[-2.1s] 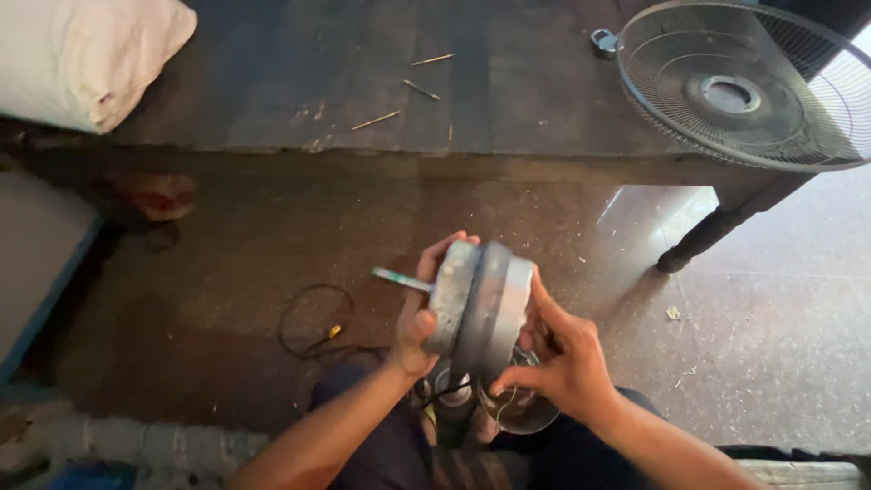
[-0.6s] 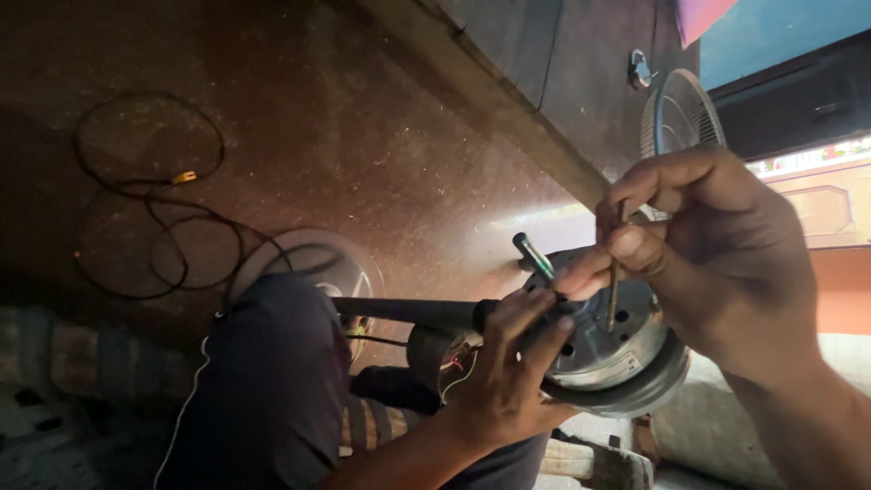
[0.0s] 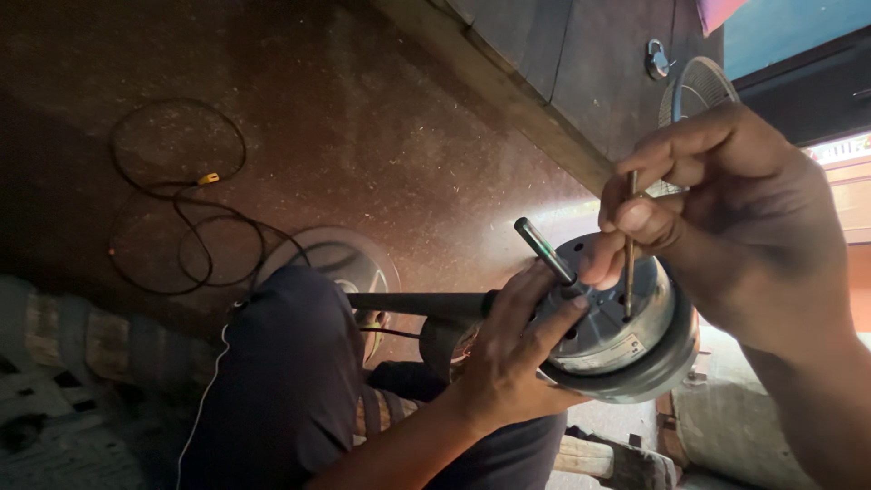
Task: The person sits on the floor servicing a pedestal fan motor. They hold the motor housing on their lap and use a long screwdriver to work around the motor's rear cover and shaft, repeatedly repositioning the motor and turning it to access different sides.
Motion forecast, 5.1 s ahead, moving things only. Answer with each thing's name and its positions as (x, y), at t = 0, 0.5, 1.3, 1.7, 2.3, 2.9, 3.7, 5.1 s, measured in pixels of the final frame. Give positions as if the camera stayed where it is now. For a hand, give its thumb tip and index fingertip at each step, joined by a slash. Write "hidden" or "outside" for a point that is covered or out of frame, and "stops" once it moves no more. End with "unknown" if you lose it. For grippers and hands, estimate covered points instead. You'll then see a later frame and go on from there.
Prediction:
silver fan motor: (619, 317) (619, 323) (625, 332) (605, 342) (657, 361) (594, 323) (595, 322) (594, 315)
long brass-coloured bolt: (630, 253) (620, 264) (599, 297) (523, 271) (519, 256) (502, 257) (523, 267) hidden
left hand: (608, 385)/(579, 301) (611, 393)/(581, 294) (596, 376)/(569, 299) (569, 380)/(540, 291) (491, 234)/(494, 226) (505, 261)/(505, 243) (469, 340)/(596, 208) (485, 314)/(544, 228)
right hand: (629, 211)/(640, 171) (618, 233)/(615, 202) (545, 270)/(536, 261) (538, 278)/(536, 259) (659, 254)/(653, 220) (537, 404)/(609, 273) (516, 394)/(619, 272) (527, 374)/(636, 265)

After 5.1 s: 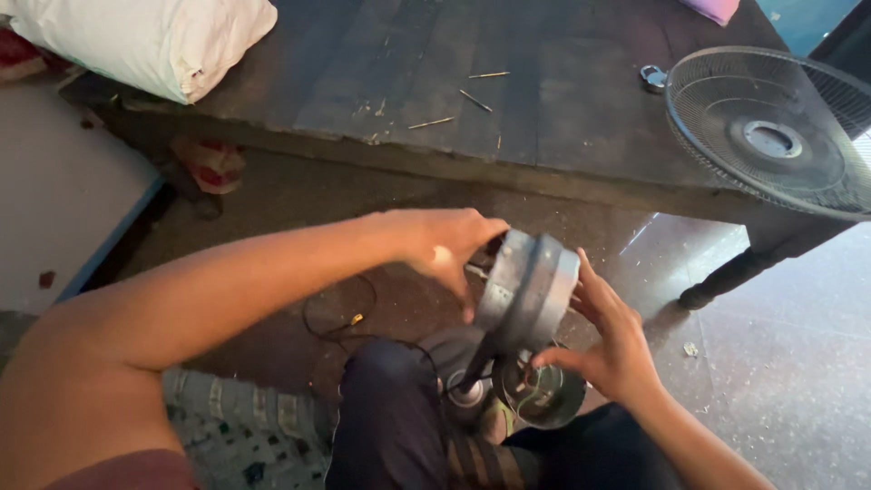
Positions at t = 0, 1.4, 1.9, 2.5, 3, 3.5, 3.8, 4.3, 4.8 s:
left hand: (465, 319)/(500, 250) (515, 185)/(570, 167) (486, 264)/(470, 282) (434, 295)/(437, 260) outside (377, 405)/(426, 303) (294, 259)/(346, 228) (326, 267)/(363, 251) (365, 265)/(401, 256)
right hand: (532, 363)/(581, 246) (553, 363)/(596, 245) (546, 365)/(590, 244) (618, 384)/(661, 292) (540, 484)/(485, 416) (494, 486)/(493, 449) (478, 472)/(485, 478) (399, 398)/(408, 356) (403, 437)/(418, 382)

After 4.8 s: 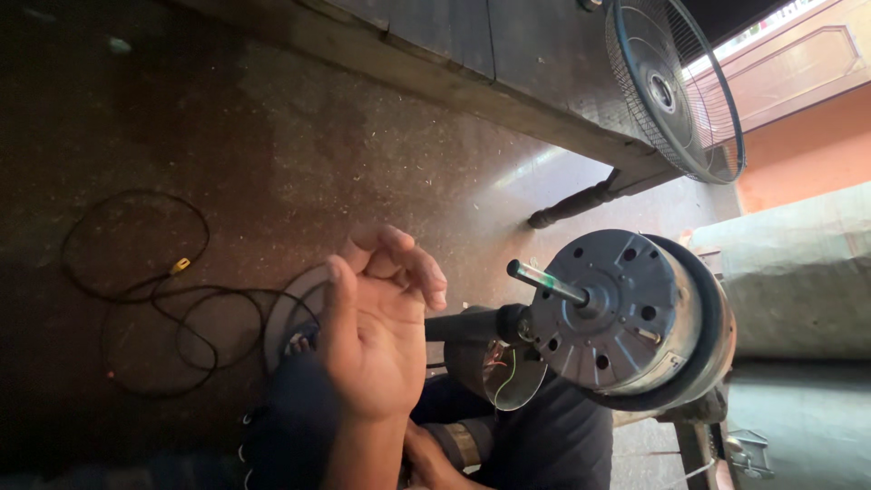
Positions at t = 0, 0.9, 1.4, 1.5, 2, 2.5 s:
left hand: (329, 264)/(402, 245) (308, 255)/(350, 225) (309, 216)/(341, 203) (318, 213)/(347, 202) (360, 205)/(381, 208) (346, 211)/(364, 213)
right hand: (357, 476)/(355, 386) (383, 479)/(404, 453) outside/(388, 486) outside outside outside

